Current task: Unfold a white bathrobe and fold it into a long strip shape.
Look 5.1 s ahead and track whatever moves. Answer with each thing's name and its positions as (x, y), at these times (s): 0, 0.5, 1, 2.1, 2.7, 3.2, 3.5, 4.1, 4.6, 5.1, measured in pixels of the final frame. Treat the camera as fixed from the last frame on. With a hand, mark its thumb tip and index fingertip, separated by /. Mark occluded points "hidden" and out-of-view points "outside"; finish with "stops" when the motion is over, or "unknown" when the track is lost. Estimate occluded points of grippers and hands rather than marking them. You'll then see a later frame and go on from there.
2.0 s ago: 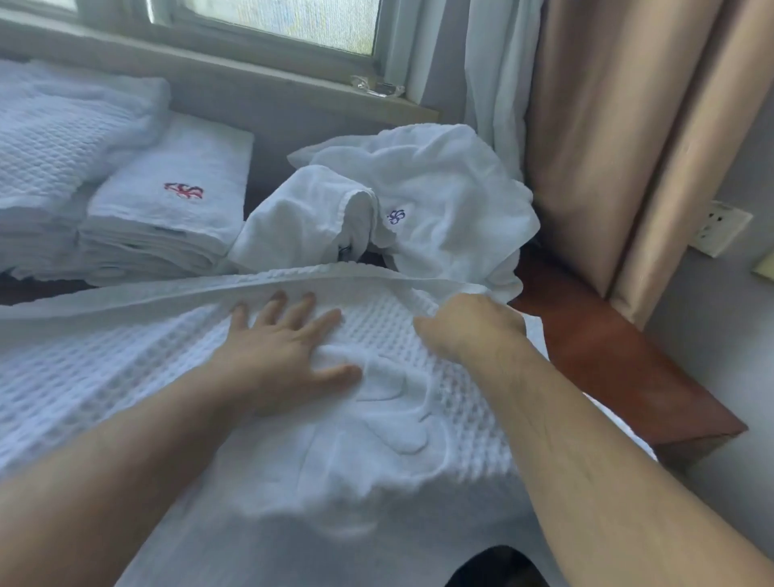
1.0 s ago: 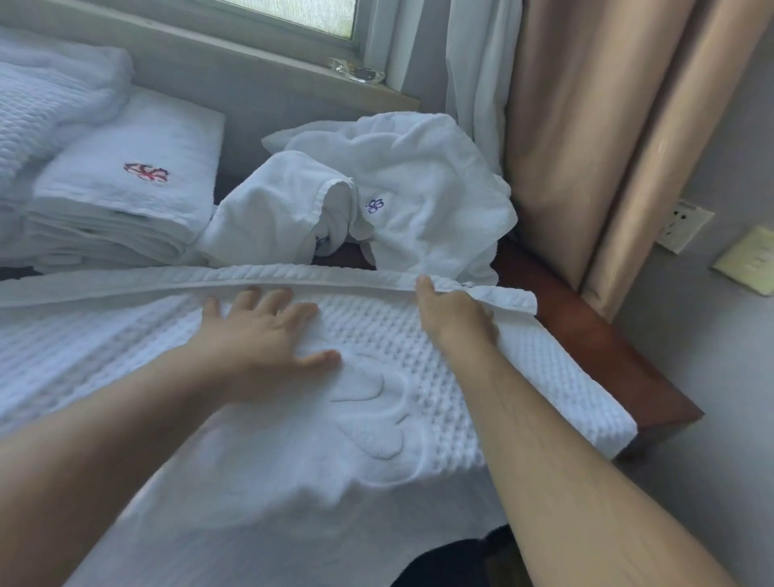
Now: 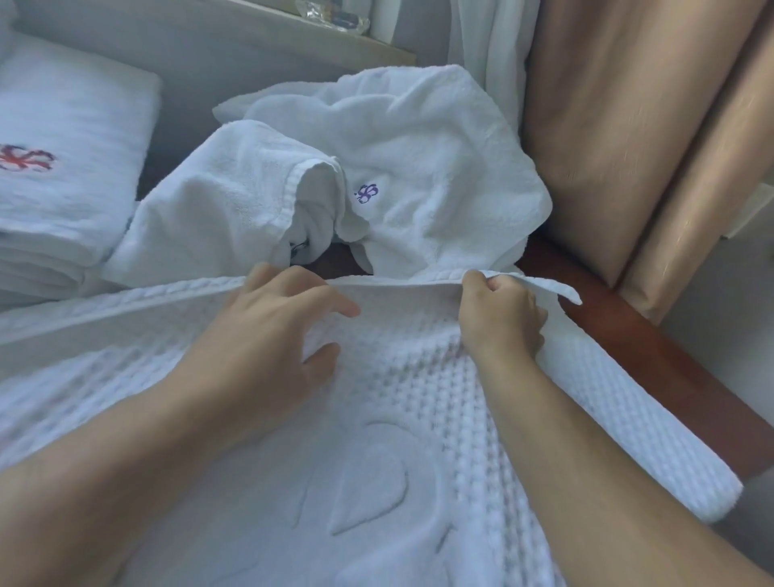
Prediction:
white waffle-textured towel: (314, 460) (306, 443) (311, 407) (318, 462) (313, 462) (330, 476) (339, 515) (344, 489) (357, 539) (355, 544)
left hand: (336, 344)/(360, 306) (324, 327)/(344, 284) (339, 295)/(351, 281) (346, 328)/(313, 235) (350, 283)/(371, 257) (332, 343)/(340, 342) (362, 381)/(385, 371) (379, 389)/(386, 356) (425, 481)/(403, 460) (419, 479)/(420, 459)
right hand: (481, 271)/(469, 301) (485, 253)/(464, 283) (475, 235)/(459, 259) (540, 270)/(524, 271) (510, 262)/(496, 254) (515, 259)/(499, 260) (507, 264)/(501, 266) (597, 333)/(592, 352) (637, 353)/(683, 324) (461, 334)/(484, 313)

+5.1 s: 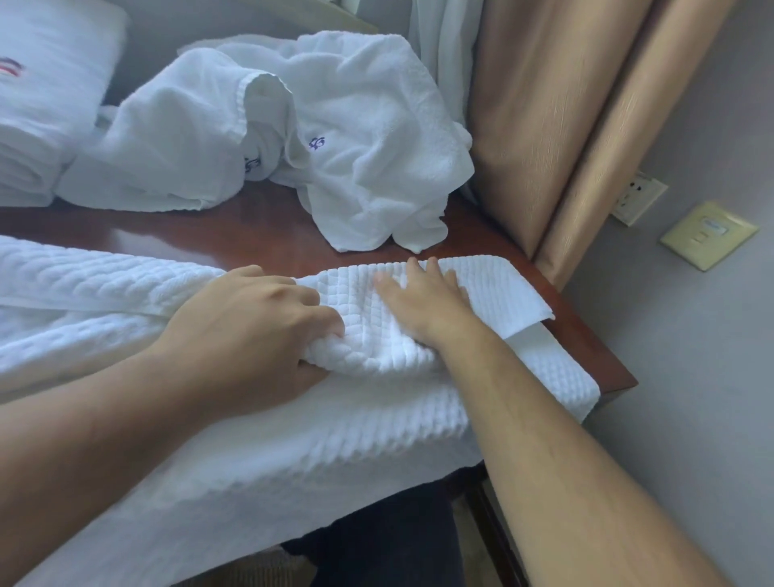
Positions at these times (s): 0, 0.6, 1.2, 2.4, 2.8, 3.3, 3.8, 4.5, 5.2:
white waffle-textured towel: (272, 418) (245, 380) (171, 380) (139, 382) (88, 386) (107, 399) (120, 391) (170, 377) (228, 389)
left hand: (320, 354)/(328, 348) (270, 285)/(274, 204) outside outside outside outside outside outside (305, 333)/(322, 310)
right hand: (382, 269)/(410, 261) (397, 235)/(405, 247) (116, 253)/(161, 210) (111, 294)/(135, 203) (97, 286)/(102, 261) (86, 319)/(6, 285) (155, 333)/(40, 313) (208, 319)/(167, 257) (453, 299)/(469, 282)

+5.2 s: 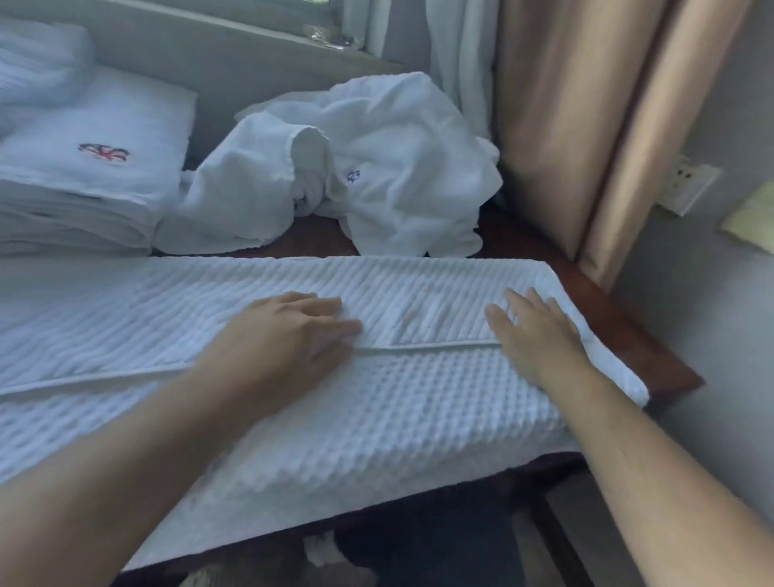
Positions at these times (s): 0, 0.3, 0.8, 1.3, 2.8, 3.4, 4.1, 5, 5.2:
white waffle-textured towel: (290, 399) (309, 400) (283, 365) (280, 372) (278, 370) (347, 351) (333, 330) (332, 316) (334, 314)
left hand: (352, 346)/(366, 324) (355, 360)/(372, 330) (358, 368)/(372, 328) (438, 444)/(449, 398) (419, 399)/(441, 376) (433, 265)/(413, 269) (417, 255)/(390, 248) (493, 342)/(493, 312) (492, 342)/(492, 311)
right hand: (490, 306)/(506, 289) (495, 294)/(518, 281) (515, 300)/(513, 306) (527, 450)/(522, 396) (531, 383)/(555, 337) (608, 296)/(615, 303) (549, 253)/(556, 272) (573, 326)/(595, 330) (587, 312)/(594, 319)

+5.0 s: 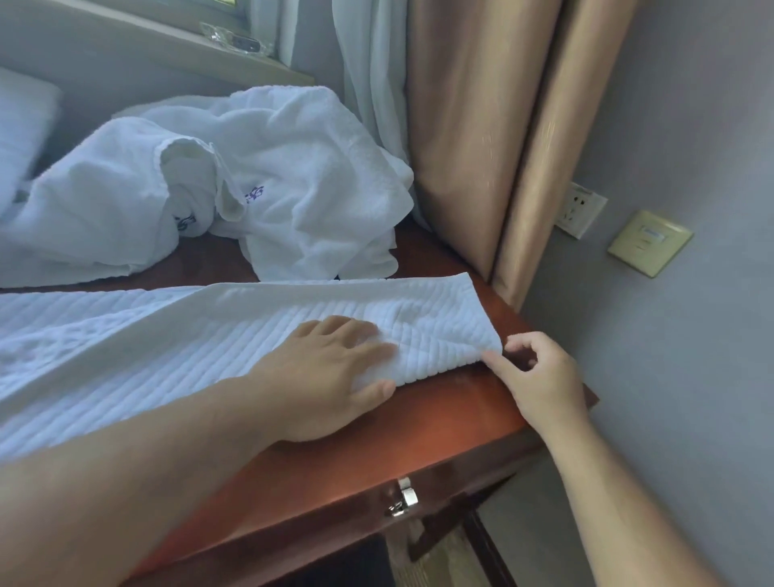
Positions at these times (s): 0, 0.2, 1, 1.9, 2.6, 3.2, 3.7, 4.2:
white waffle-textured towel: (218, 357) (219, 355) (213, 347) (18, 381) (82, 360) (28, 368) (81, 384) (89, 376)
left hand: (393, 381)/(400, 343) (391, 382)/(398, 343) (354, 350)/(372, 333) outside outside outside outside/(2, 314) outside
right hand: (481, 353)/(502, 356) (493, 338)/(500, 344) (417, 304)/(410, 312) outside outside outside (95, 342)/(146, 292) outside

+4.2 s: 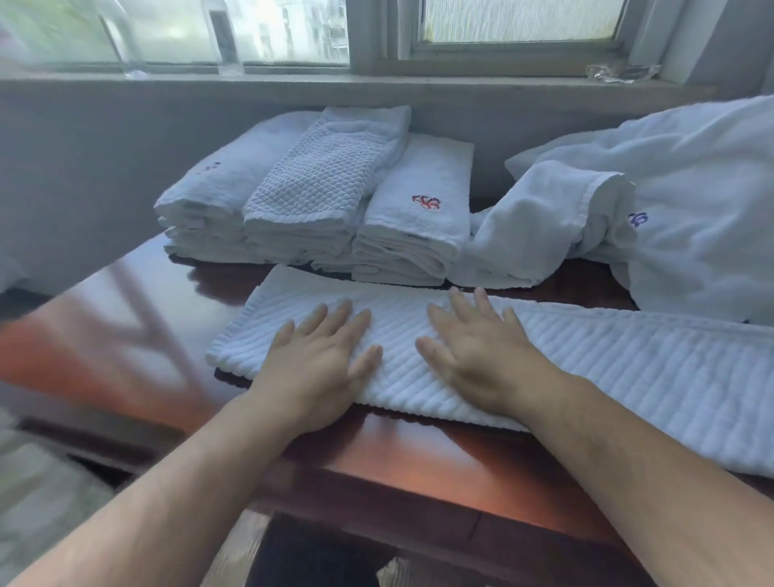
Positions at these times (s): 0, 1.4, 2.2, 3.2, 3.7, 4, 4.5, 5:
white waffle-textured towel: (532, 363) (521, 354) (608, 349) (657, 375) (726, 397) (619, 374) (694, 377) (676, 377)
left hand: (374, 343)/(366, 304) (318, 313)/(322, 325) (689, 378)/(731, 295) (542, 293)/(532, 265) (640, 371)/(650, 339) (523, 330)/(533, 329) (620, 330)/(629, 305) (626, 340)/(631, 310)
right hand: (419, 335)/(428, 302) (411, 327)/(402, 316) (748, 257)/(613, 302) (718, 311)/(691, 313) outside (728, 357)/(712, 358) outside outside

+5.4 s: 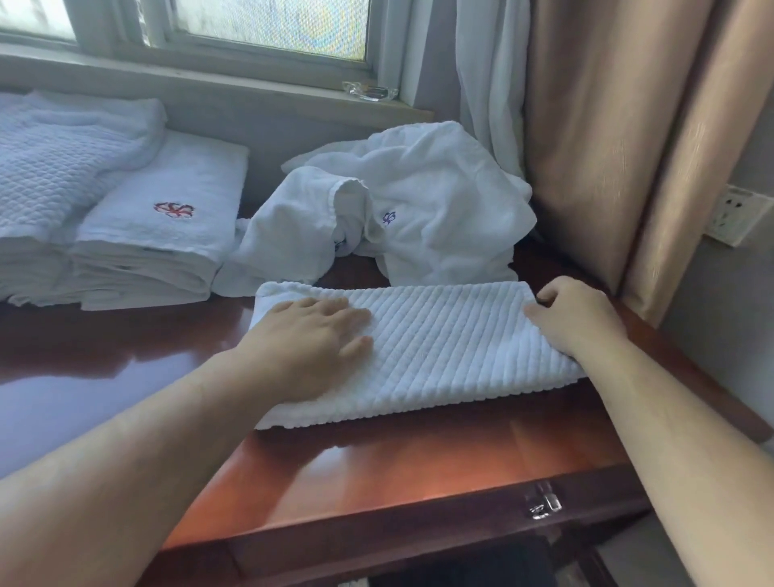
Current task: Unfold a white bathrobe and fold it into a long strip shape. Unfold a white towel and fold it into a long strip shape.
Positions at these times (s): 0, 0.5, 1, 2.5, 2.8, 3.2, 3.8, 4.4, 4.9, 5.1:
white waffle-textured towel: (417, 347) (404, 354) (380, 359) (342, 351) (169, 287) (29, 181) (107, 116) (206, 181) (208, 202) (197, 199)
left hand: (365, 331)/(370, 313) (346, 326)/(332, 290) (321, 362)/(285, 290) (154, 277)/(190, 263) outside/(33, 129) unknown
right hand: (529, 302)/(536, 301) (446, 315)/(449, 289) (375, 325)/(398, 291) (222, 417)/(246, 323) (183, 259)/(225, 266) outside/(107, 4) outside (235, 81)/(224, 105) (227, 159)/(233, 185) (229, 148)/(235, 167)

